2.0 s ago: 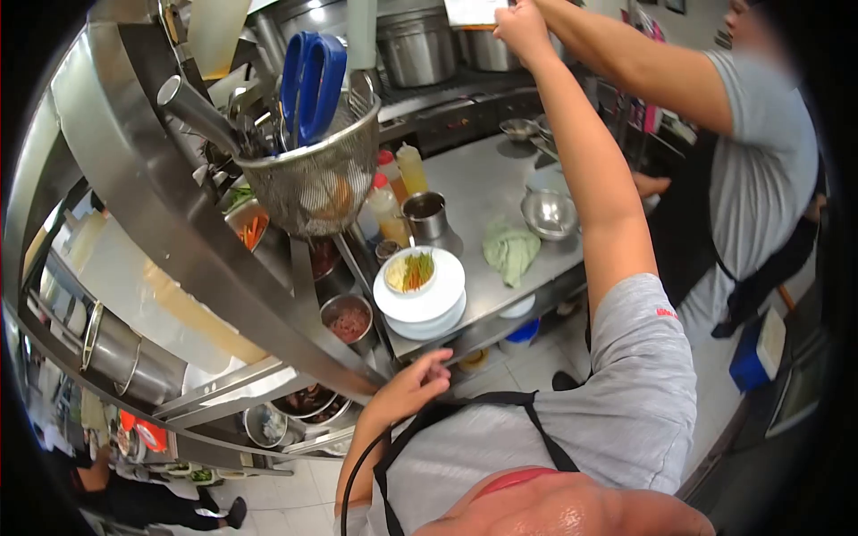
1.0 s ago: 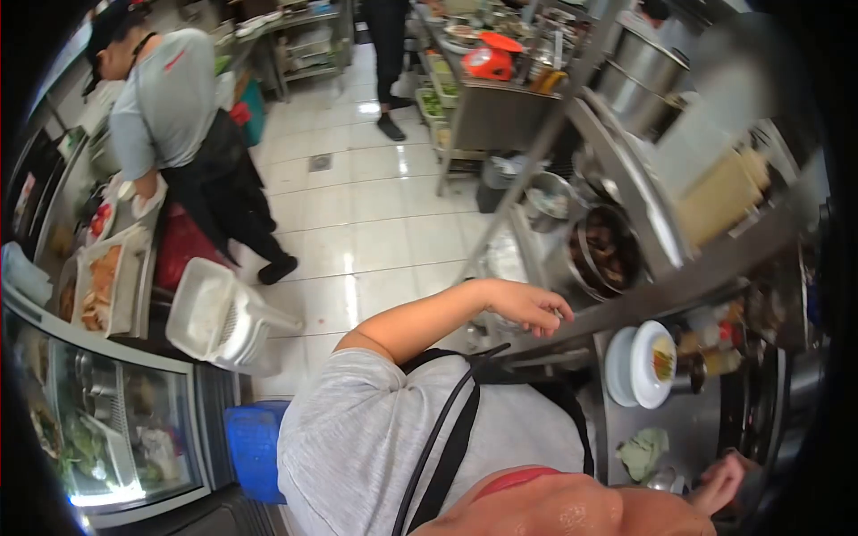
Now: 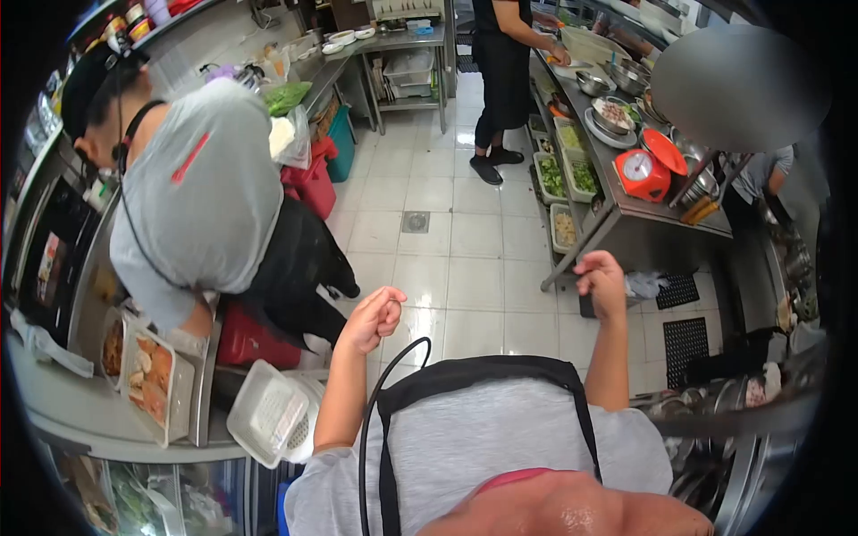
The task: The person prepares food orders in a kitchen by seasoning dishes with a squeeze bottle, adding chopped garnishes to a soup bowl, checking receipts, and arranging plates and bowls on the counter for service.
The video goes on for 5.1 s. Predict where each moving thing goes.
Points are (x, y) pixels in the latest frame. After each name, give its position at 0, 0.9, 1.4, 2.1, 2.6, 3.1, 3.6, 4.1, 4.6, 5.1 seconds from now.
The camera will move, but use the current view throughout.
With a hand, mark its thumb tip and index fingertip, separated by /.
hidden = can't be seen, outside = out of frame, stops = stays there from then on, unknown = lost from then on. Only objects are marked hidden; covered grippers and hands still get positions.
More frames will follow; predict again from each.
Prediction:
left hand: (384, 289)/(400, 299) (394, 97)/(401, 101) (394, 159)/(386, 164) (351, 130)/(350, 137) (348, 58)/(342, 55) (317, 48)/(314, 49) (323, 41)/(324, 45) (322, 34)/(323, 39) (316, 44)/(311, 47) (323, 51)/(325, 54)
right hand: (590, 276)/(585, 259) (540, 230)/(540, 231) (512, 158)/(512, 159) (430, 113)/(430, 114) (399, 58)/(399, 60) (356, 36)/(354, 42) (348, 37)/(349, 42) (344, 34)/(345, 39) stops

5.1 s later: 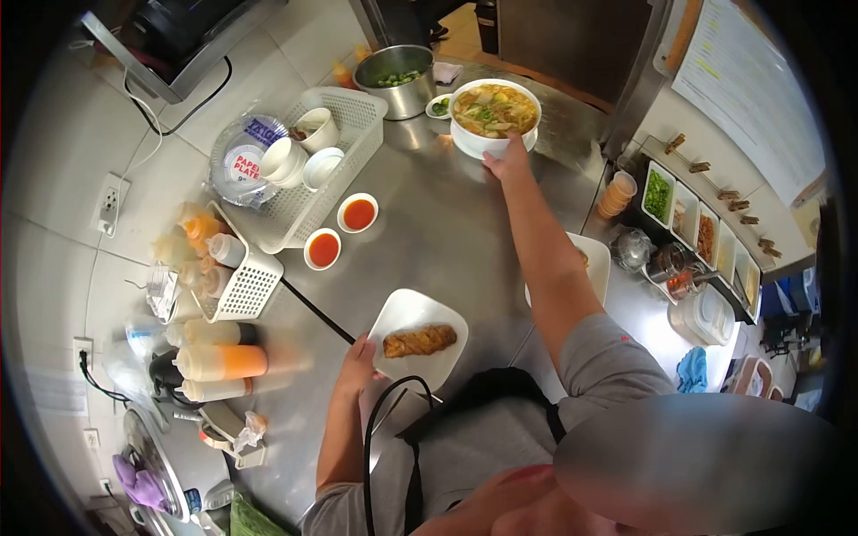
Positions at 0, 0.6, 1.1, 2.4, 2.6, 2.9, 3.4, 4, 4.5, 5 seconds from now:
square white plate with fried roll: (418, 340) (439, 204) (437, 146) stops
square white plate with fried roll: (590, 264) (590, 264) (590, 264) (552, 162) stops
small white dish of red sauce: (322, 249) (322, 249) (322, 249) (322, 249) (322, 249) (338, 226) (367, 188) stops
left hand: (372, 342)/(381, 337) (399, 218)/(409, 221) (410, 162)/(421, 167) (372, 170)/(375, 175) (312, 243)/(296, 252) (315, 230)/(327, 229) (348, 196)/(363, 189) (302, 249)/(310, 247) unknown
right hand: (510, 131)/(508, 136) (520, 115)/(516, 122) (542, 140)/(535, 149) (559, 189)/(556, 190) (546, 225)/(549, 216) (537, 237)/(537, 228) (531, 238)/(531, 234) (530, 243)/(528, 239) stops

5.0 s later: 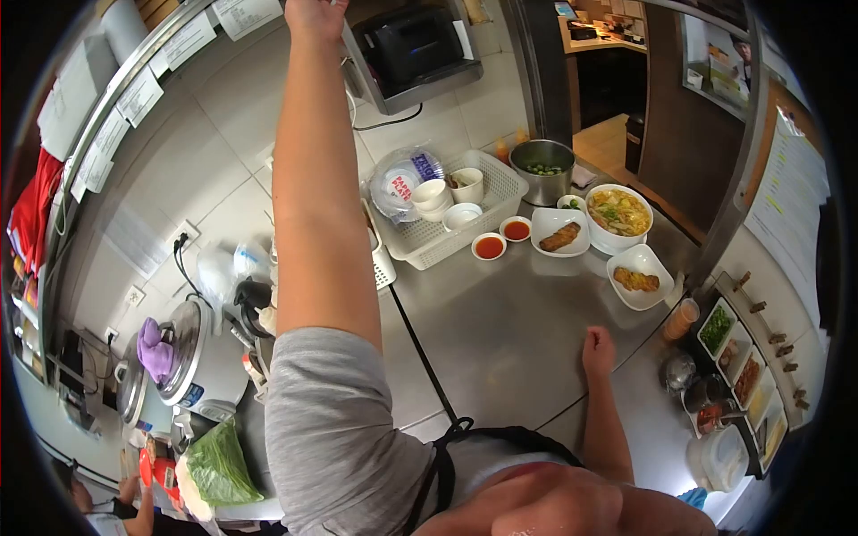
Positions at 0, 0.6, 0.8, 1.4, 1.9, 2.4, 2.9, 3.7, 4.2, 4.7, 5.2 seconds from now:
left hand: outside outside outside outside (263, 13)/(268, 13) (248, 14)/(254, 19) (218, 24)/(222, 29) (181, 60)/(185, 58) (124, 116)/(135, 117) (111, 157)/(119, 159) (220, 398)/(230, 410)

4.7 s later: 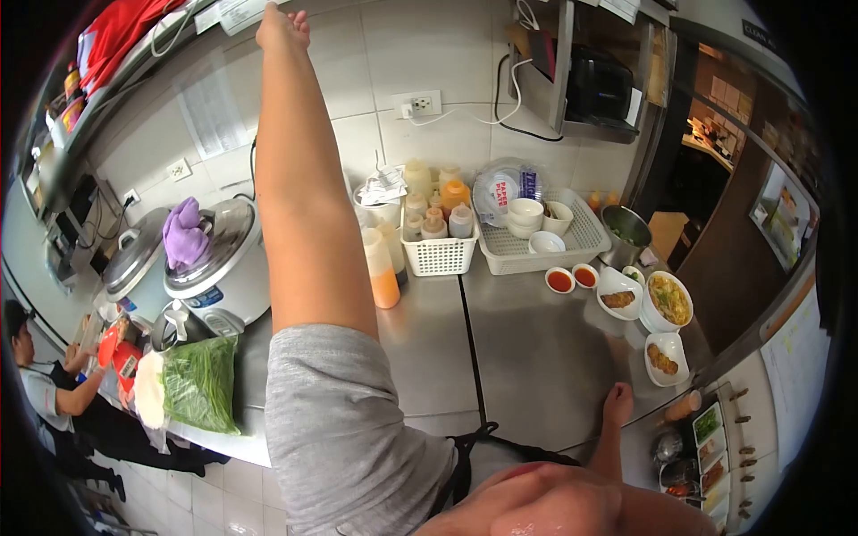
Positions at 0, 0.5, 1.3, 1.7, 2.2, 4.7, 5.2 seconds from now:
left hand: (272, 6)/(274, 16) (264, 318)/(268, 335) outside unknown
right hand: (618, 388)/(619, 386) (612, 390)/(612, 392) (242, 471)/(252, 476) (174, 517)/(179, 517) (118, 506)/(120, 506) unknown

